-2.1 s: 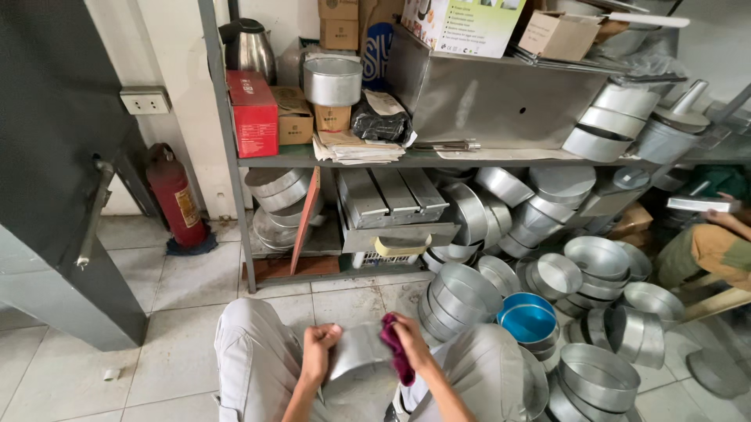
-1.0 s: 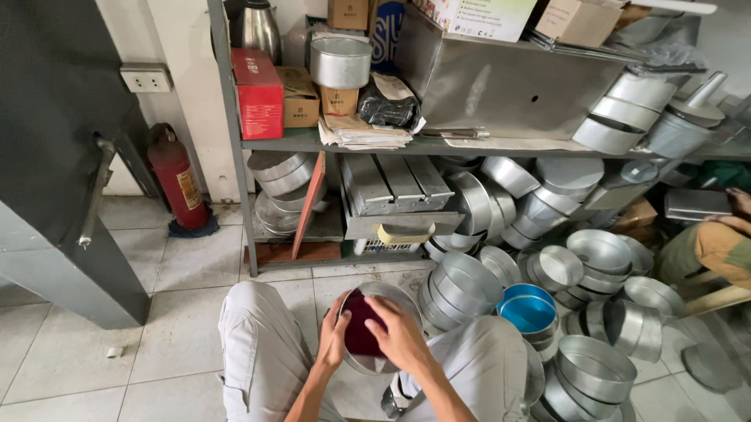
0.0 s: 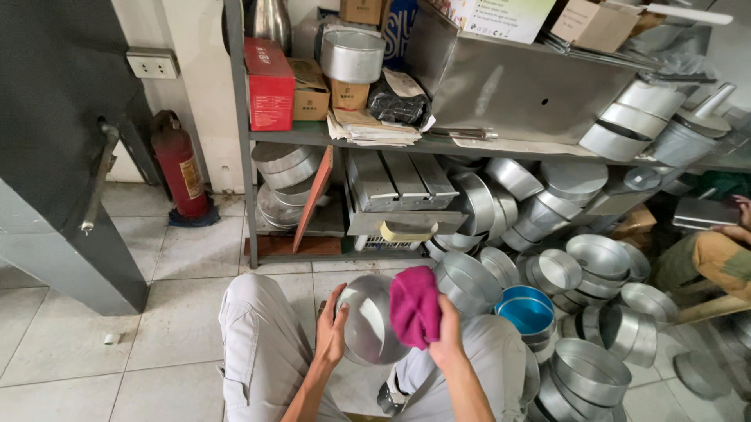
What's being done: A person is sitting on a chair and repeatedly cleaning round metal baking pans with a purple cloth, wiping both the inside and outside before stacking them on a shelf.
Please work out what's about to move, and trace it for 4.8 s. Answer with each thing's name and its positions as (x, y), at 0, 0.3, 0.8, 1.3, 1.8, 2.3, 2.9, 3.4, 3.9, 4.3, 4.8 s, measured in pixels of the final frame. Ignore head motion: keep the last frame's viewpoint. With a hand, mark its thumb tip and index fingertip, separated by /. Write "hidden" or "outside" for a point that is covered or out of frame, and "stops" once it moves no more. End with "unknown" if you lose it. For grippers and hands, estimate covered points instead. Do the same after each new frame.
round metal baking pan: (372, 320) (383, 320) (376, 322) (374, 316) (363, 306) (364, 309) (372, 316) (378, 323) (386, 324) (382, 318) (383, 316)
purple cloth: (414, 306) (370, 319) (368, 350) (364, 354) (360, 367) (363, 356) (384, 375) (378, 319) (361, 323) (359, 322) (355, 309)
right hand: (436, 298)/(429, 307) (348, 342)/(345, 339) (390, 358)/(385, 354) (370, 357)/(376, 364) (365, 373)/(362, 363) (374, 375)/(375, 374) (377, 368)/(387, 368) (381, 320)/(378, 318) (359, 321)/(356, 319) (357, 308)/(349, 313) (355, 299)/(356, 289)

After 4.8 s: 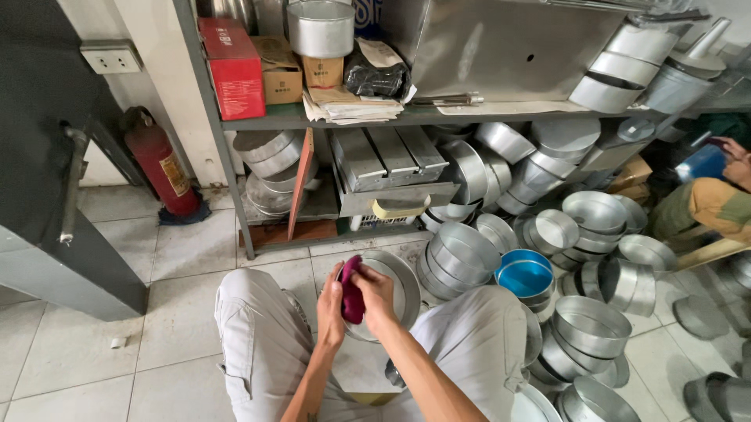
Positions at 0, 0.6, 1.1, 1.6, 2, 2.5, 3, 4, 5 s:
round metal baking pan: (379, 295) (370, 290) (369, 293) (373, 303) (366, 292) (361, 291) (375, 297) (364, 304) (365, 301)
purple cloth: (351, 292) (346, 310) (358, 330) (356, 278) (371, 341) (365, 341) (376, 331) (374, 342) (374, 340)
left hand: (336, 289)/(343, 268) (330, 289)/(332, 267) (339, 294)/(338, 268) (343, 292)/(344, 272) (342, 296)/(337, 269) (329, 288)/(326, 271) (345, 285)/(339, 276) (335, 295)/(329, 278) (339, 296)/(332, 278)
right hand: (350, 282)/(351, 271) (333, 304)/(325, 300) (364, 337)/(371, 346) (382, 301)/(366, 287) (359, 330)/(351, 343) (378, 341)/(372, 339) (378, 351)/(382, 340) (378, 358)/(385, 351) (376, 353)/(381, 347)

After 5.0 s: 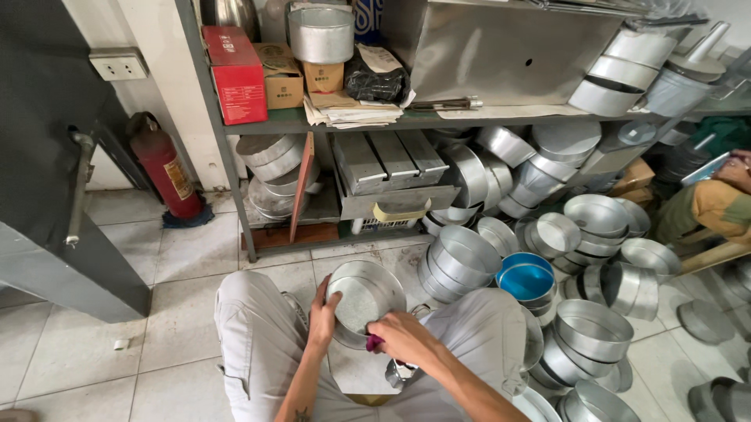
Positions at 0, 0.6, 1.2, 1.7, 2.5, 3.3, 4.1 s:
round metal baking pan: (365, 304) (367, 304) (364, 329) (363, 333) (359, 313) (355, 320) (380, 322)
purple cloth: (373, 342) (380, 343) (408, 336) (399, 336) (423, 274) (393, 283) (398, 280)
left hand: (338, 299)/(332, 281) (337, 290)/(330, 282) (345, 295)/(334, 314) (354, 306)/(354, 319) (353, 312)/(354, 306) (349, 306)/(341, 299) (373, 339)/(373, 304)
right hand: (375, 355)/(380, 350) (387, 350)/(391, 353) (396, 348)/(398, 336) (383, 344)/(381, 333) (459, 273)/(432, 272) (406, 297)/(399, 291) (406, 289)/(396, 283)

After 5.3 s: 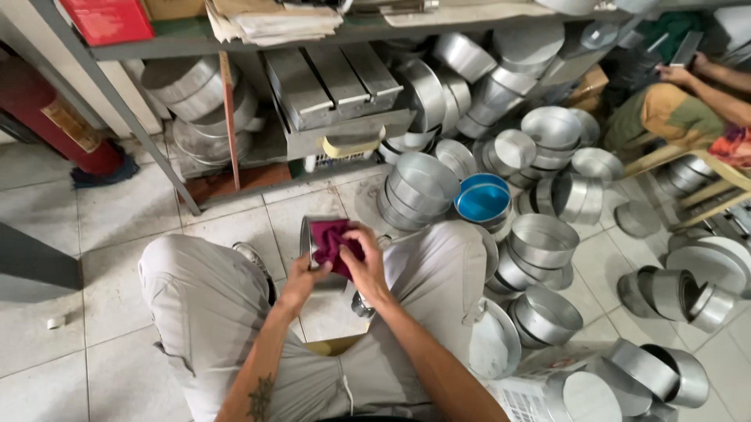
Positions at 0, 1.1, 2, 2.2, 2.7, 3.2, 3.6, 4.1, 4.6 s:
round metal baking pan: (323, 252) (327, 255) (340, 262) (337, 263) (330, 267) (328, 243) (319, 237) (321, 248) (320, 254)
purple cloth: (334, 245) (335, 243) (367, 243) (361, 224) (332, 227) (354, 222) (349, 247) (352, 211) (340, 219)
left hand: (339, 270)/(337, 256) (343, 278)/(341, 259) (334, 260)/(339, 247) (322, 258)/(333, 252) (312, 258)/(323, 256) (308, 256)/(317, 272) (294, 255)/(306, 268) (299, 261)/(293, 286) (294, 256)/(289, 249)
right hand: (341, 253)/(342, 245) (340, 254)/(338, 233) (373, 227)/(362, 222) (370, 236)/(361, 224) (351, 242)/(335, 229) (350, 221)/(334, 224) (345, 231)/(328, 241) (359, 224)/(353, 209) (343, 231)/(338, 202)

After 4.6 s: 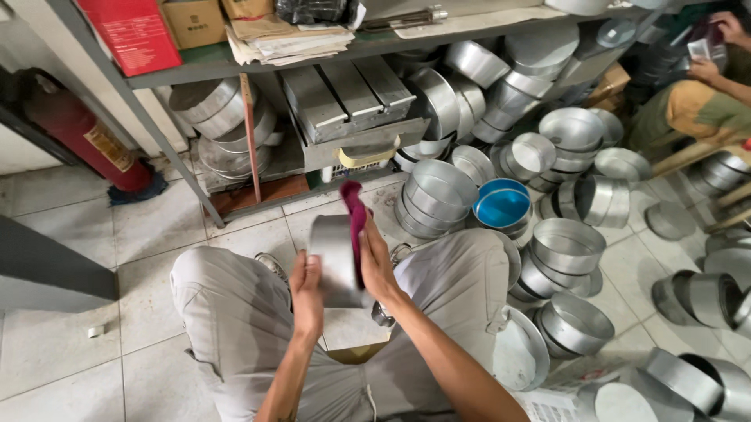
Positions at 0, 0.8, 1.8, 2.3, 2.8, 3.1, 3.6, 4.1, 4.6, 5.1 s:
round metal baking pan: (337, 260) (341, 256) (352, 260) (341, 248) (329, 239) (310, 229) (294, 206) (296, 208) (305, 214) (314, 220)
purple cloth: (356, 225) (367, 252) (336, 269) (331, 244) (306, 236) (307, 211) (298, 270) (291, 269) (303, 267) (311, 267)
left hand: (312, 263)/(307, 255) (295, 240)/(308, 248) (311, 255)/(319, 230) (296, 241)/(309, 220) (288, 241)/(289, 218) (273, 231)/(272, 205) (273, 228)/(260, 195) (275, 231)/(260, 205) (281, 226)/(271, 204) (283, 229)/(279, 209)
right hand: (359, 237)/(353, 209) (363, 257)/(367, 263) (342, 268)/(345, 262) (325, 282)/(321, 279) (298, 242)/(317, 237) (329, 235)/(328, 235) (298, 270)/(271, 255) (293, 277)/(275, 271) (296, 281)/(287, 270) (326, 285)/(309, 282)

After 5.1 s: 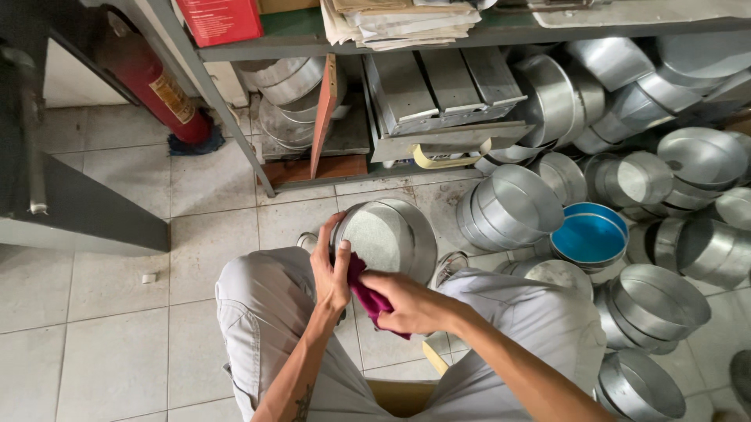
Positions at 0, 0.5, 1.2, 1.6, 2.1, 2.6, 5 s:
round metal baking pan: (383, 244) (385, 245) (388, 255) (379, 252) (379, 244) (376, 250) (296, 214)
purple cloth: (371, 298) (349, 241) (382, 219) (353, 273) (356, 270) (360, 284) (297, 232)
left hand: (347, 252)/(345, 222) (341, 241)/(343, 216) (346, 244)/(350, 221) (339, 242)/(344, 222) (333, 238)/(341, 221) (341, 245)/(346, 221) (255, 237)/(243, 216)
right hand: (385, 324)/(365, 315) (353, 283)/(355, 287) (397, 250)/(369, 244) (367, 286)/(370, 296) (364, 278)/(337, 269) (365, 291)/(364, 300) outside

